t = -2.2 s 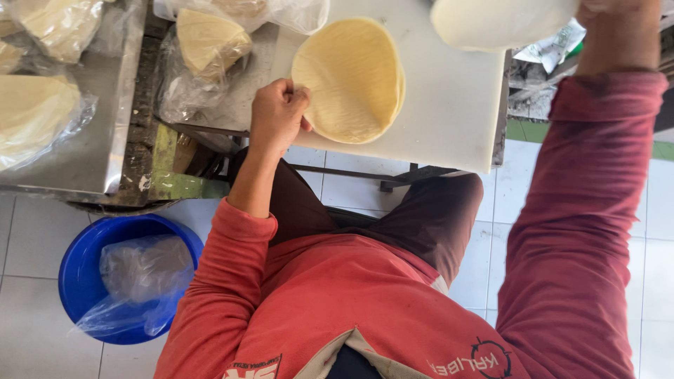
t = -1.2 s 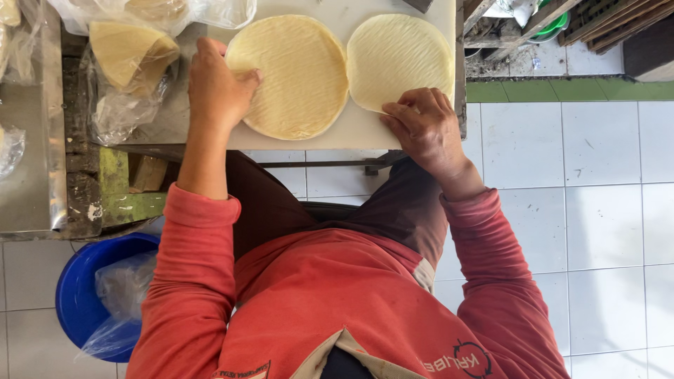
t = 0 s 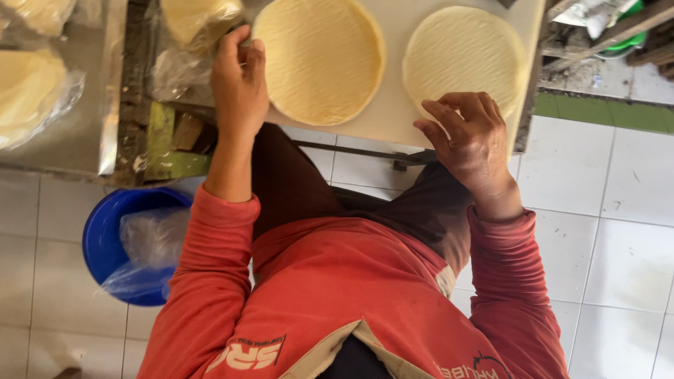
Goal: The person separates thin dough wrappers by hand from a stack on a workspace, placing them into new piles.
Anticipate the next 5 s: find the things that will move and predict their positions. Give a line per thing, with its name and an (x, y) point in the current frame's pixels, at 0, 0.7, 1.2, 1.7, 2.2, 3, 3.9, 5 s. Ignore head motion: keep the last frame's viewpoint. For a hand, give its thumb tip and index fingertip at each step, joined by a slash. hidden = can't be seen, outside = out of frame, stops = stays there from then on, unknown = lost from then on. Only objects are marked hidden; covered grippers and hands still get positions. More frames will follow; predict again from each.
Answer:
stack of round yellow dough wrappers: (319, 58) (323, 40) (324, 43) (324, 39) (330, 39) (322, 51) stops
thin round dough wrapper: hidden (313, 40) (313, 44) (313, 38) (317, 35) (313, 32) (319, 4) hidden
left hand: (262, 43)/(248, 33) (274, 88)/(262, 68) (262, 84)/(265, 68) (275, 80)/(253, 57) (297, 59)/(261, 22) (304, 44)/(286, 12) (267, 7)/(273, 3) (267, 21)/(269, 19)
right hand: (417, 124)/(429, 105) (294, 103)/(294, 98) (283, 100)/(286, 95) (291, 80)/(298, 76) (290, 76)/(298, 50) (303, 25)/(307, 18) outside (551, 6)/(555, 9)

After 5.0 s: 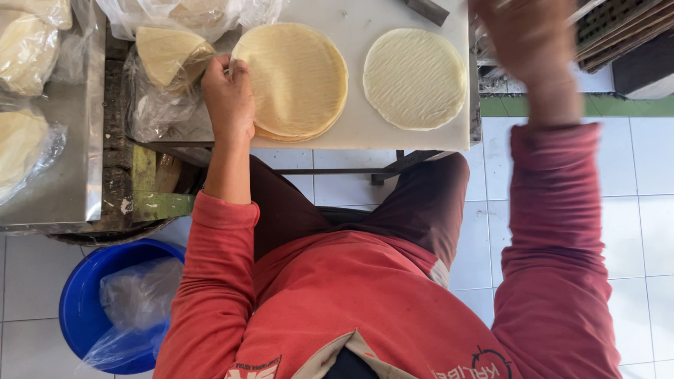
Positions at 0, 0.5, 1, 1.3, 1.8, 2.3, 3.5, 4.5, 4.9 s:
thin round dough wrapper: (289, 79) (292, 76) (292, 76) (294, 74) (293, 72) (290, 77) (280, 53) (294, 54) (325, 58)
left hand: (240, 60)/(242, 59) (245, 58)/(244, 57) (245, 57)/(247, 59) (248, 57)/(248, 58) (249, 55)/(247, 58) (242, 59)/(244, 61) (256, 82)/(263, 79) (277, 63)/(262, 40) (242, 50)/(251, 49)
right hand: (477, 14)/(481, 16) (397, 100)/(397, 93) (441, 80)/(448, 74) (471, 98)/(471, 92) (468, 93)/(470, 93) (441, 97)/(444, 92) (264, 94)/(268, 86) (272, 70)/(286, 52) (347, 12)/(340, 18)

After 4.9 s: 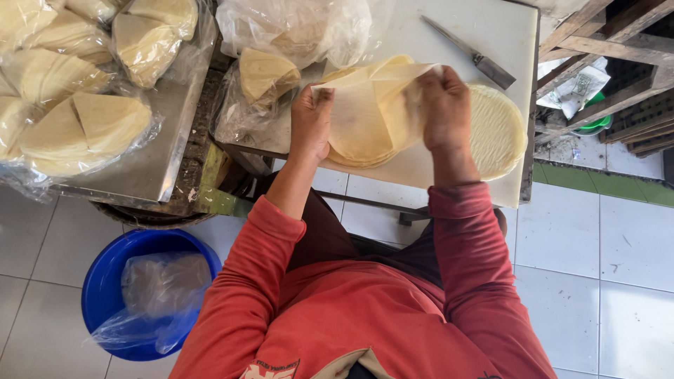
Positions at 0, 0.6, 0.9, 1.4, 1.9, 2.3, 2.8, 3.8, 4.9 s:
thin round dough wrapper: (398, 103) (536, 110) (565, 151) (497, 130) (493, 130) (492, 130) (472, 136) (466, 137) (476, 120)
thin round dough wrapper: hidden (354, 105) (355, 111) (359, 108) (360, 110) (361, 110) (359, 111) (359, 112) (366, 98)
left hand: (330, 86)/(336, 86) (325, 89)/(329, 85) (328, 91)/(332, 91) (332, 89)/(336, 85) (334, 90)/(338, 88) (333, 89)/(339, 87) (332, 92)/(337, 88) (333, 96)/(337, 91) (311, 99)/(351, 89)
right hand: (426, 71)/(419, 75) (605, 83)/(586, 83) (637, 113)/(615, 114) (457, 153)/(458, 139) (480, 138)/(481, 132) (446, 152)/(456, 139) (466, 100)/(464, 94) (457, 96)/(460, 94) (345, 138)/(349, 127)

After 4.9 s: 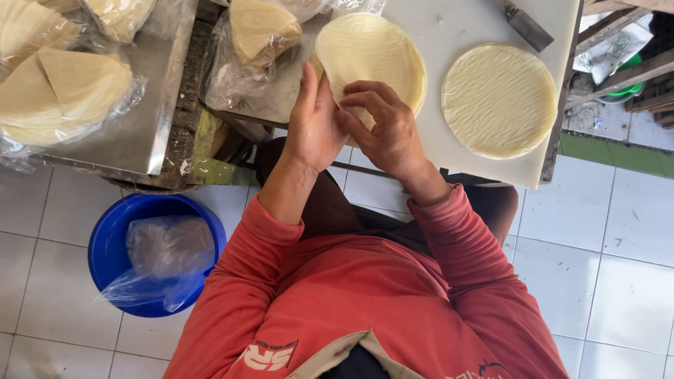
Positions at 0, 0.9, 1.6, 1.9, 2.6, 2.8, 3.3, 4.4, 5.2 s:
thin round dough wrapper: (369, 65) (374, 64) (365, 77) (364, 78) (367, 77) (368, 77) (369, 79) (379, 105) (419, 120)
thin round dough wrapper: hidden hidden hidden hidden hidden hidden hidden (347, 117) (363, 110)
left hand: (300, 65)/(352, 51) (331, 79)/(373, 77) (343, 114)/(345, 113) (345, 114)/(352, 110) (348, 112)/(356, 113) (353, 112)/(356, 109) (346, 111)/(340, 93) (354, 102)/(345, 67) (350, 63)/(353, 88)
right hand: (341, 114)/(346, 101) (348, 101)/(350, 94) (365, 105)/(362, 98) (360, 116)/(360, 107) (356, 126)/(360, 107) (358, 120)/(361, 109) (357, 112)/(363, 108) (385, 99)/(381, 93) (449, 83)/(440, 92)

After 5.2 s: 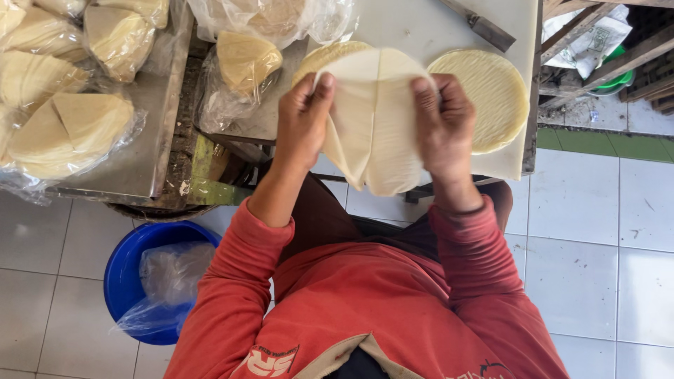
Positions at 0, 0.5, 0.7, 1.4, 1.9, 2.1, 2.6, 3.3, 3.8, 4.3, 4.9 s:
thin round dough wrapper: (398, 121) (572, 134) (591, 110) (485, 106) (485, 105) (485, 107) (485, 107) hidden hidden hidden hidden
thin round dough wrapper: (348, 118) (349, 110) (348, 113) (349, 113) (352, 113) (351, 113) (426, 123) (486, 126) (482, 114) (471, 106) (471, 106)
knife with dark handle: (472, 18) (472, 18) (472, 18) (472, 18) (472, 18) (472, 18) (472, 18) (472, 18) (472, 18) (472, 18) (470, 3)
left hand: (330, 77)/(337, 99) (315, 68)/(330, 70) (314, 72)/(328, 85) (312, 74)/(327, 78) (315, 75)/(329, 80) (314, 75)/(328, 79) (412, 116)/(421, 119) (462, 83)/(459, 81) (441, 89)/(443, 70) (449, 90)/(450, 69) (328, 128)/(316, 109)
right hand: (421, 85)/(415, 94) (629, 90)/(607, 101) (618, 63)/(607, 84) (441, 110)/(448, 106) (430, 136)/(445, 125) (453, 151)/(465, 147) (488, 129)/(495, 96) (522, 94)/(530, 89) (519, 100)/(528, 85) (512, 84)/(528, 68) (485, 22)/outside

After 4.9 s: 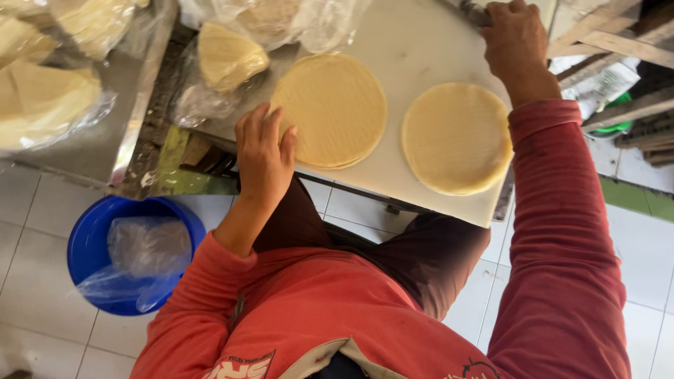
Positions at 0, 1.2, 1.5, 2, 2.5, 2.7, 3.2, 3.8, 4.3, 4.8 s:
stack of round yellow dough wrappers: (327, 111) (309, 154) (312, 164) (318, 176) (307, 208) (311, 218) (314, 173) (291, 136) (305, 138) (311, 137)
knife with dark handle: (470, 9) hidden hidden hidden hidden hidden hidden (413, 38) hidden hidden
left hand: (293, 131)/(280, 110) (265, 159)/(272, 154) (274, 185)/(281, 182) (288, 203)/(288, 191) (277, 210)/(295, 178) (263, 207)/(298, 179) (276, 140)/(306, 142) (258, 142)/(269, 143) (277, 159)/(285, 158) (283, 160)/(292, 156)
right hand: (484, 32)/(491, 8) (334, 171)/(330, 154) (311, 185)/(309, 167) (354, 204)/(374, 191) (353, 216)/(356, 198) (353, 201)/(354, 186) (313, 136)/(308, 130) (261, 118)/(257, 105) (291, 169)/(289, 159) (288, 168)/(294, 155)

